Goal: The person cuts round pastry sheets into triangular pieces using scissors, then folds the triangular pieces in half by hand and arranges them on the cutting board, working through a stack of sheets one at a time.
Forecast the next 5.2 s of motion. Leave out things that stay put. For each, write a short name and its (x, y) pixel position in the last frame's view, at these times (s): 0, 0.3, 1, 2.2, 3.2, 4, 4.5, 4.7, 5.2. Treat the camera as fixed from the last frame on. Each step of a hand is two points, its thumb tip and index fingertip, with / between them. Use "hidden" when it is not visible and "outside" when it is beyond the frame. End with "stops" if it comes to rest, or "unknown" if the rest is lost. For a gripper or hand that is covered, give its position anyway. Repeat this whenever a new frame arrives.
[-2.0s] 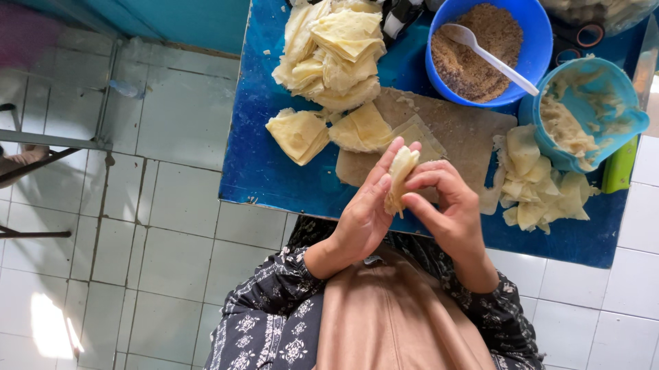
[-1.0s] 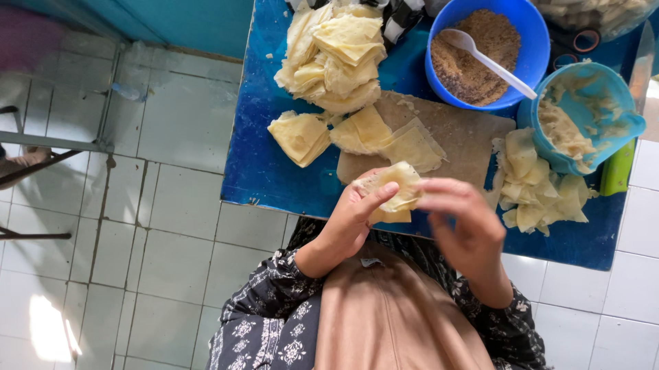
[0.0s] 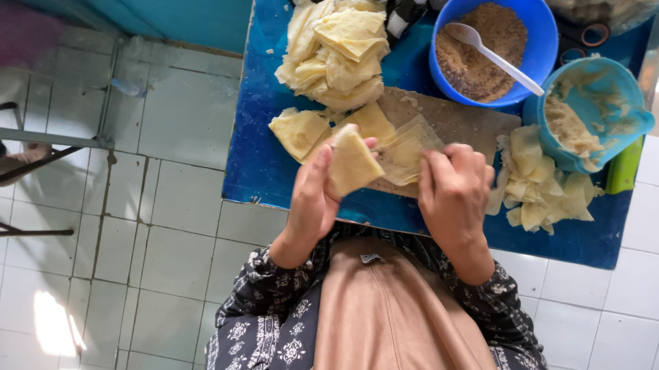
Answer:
small stack of folded yellow pastry sheets: (351, 161) (388, 175) (404, 201) (353, 112) (328, 121) stops
translucent triangular pastry sheet: hidden hidden (418, 188) (467, 153) stops
small pale pastry scrap: hidden hidden hidden hidden (523, 153) (500, 197) (491, 202) (502, 184) (493, 174)
left hand: (329, 147)/(356, 128) (361, 167)/(394, 139) (407, 196)/(418, 179) (371, 119)/(367, 110) (483, 165)/(489, 153) (494, 206)/(491, 193) (491, 200)/(492, 190) (482, 191)/(482, 180) (483, 174)/(490, 171)
right hand: (420, 164)/(423, 157) (388, 186)/(396, 177) (422, 210)/(432, 205) (517, 163)/(531, 156) (528, 172)/(536, 168) (511, 200)/(517, 189) (504, 200)/(507, 193) (533, 182)/(538, 180) (534, 189)/(538, 173)

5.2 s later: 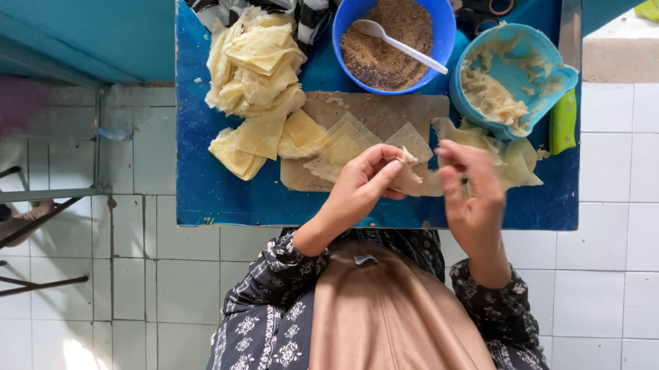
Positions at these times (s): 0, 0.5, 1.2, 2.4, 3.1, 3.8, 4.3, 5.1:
small pale pastry scrap: (408, 159) (423, 158) (409, 160) (414, 150) (406, 146) stops
left hand: (397, 162)/(407, 157) (410, 161)/(412, 149) (394, 156)/(385, 155) (390, 180)/(400, 150) (399, 180)/(395, 148) (394, 180)/(390, 148) (397, 180)/(392, 148) (398, 178)/(395, 147)
right hand: (448, 168)/(447, 152) (433, 161)/(432, 151) (434, 158)/(429, 147) (489, 121)/(499, 122) (460, 132)/(493, 127) (439, 132)/(426, 109) (499, 133)/(503, 112) (515, 131)/(500, 117)

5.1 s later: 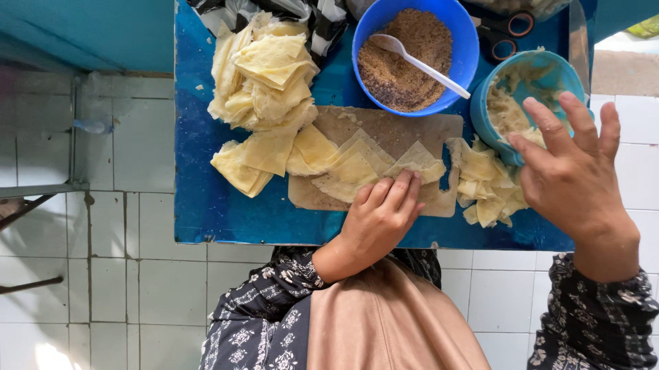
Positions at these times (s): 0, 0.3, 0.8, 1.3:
small pale pastry scrap: (428, 172) (428, 173) (429, 173) (415, 172)
right hand: (534, 160)/(520, 145) (525, 157)/(520, 152) (506, 162)/(512, 154) (443, 173)/(423, 143)

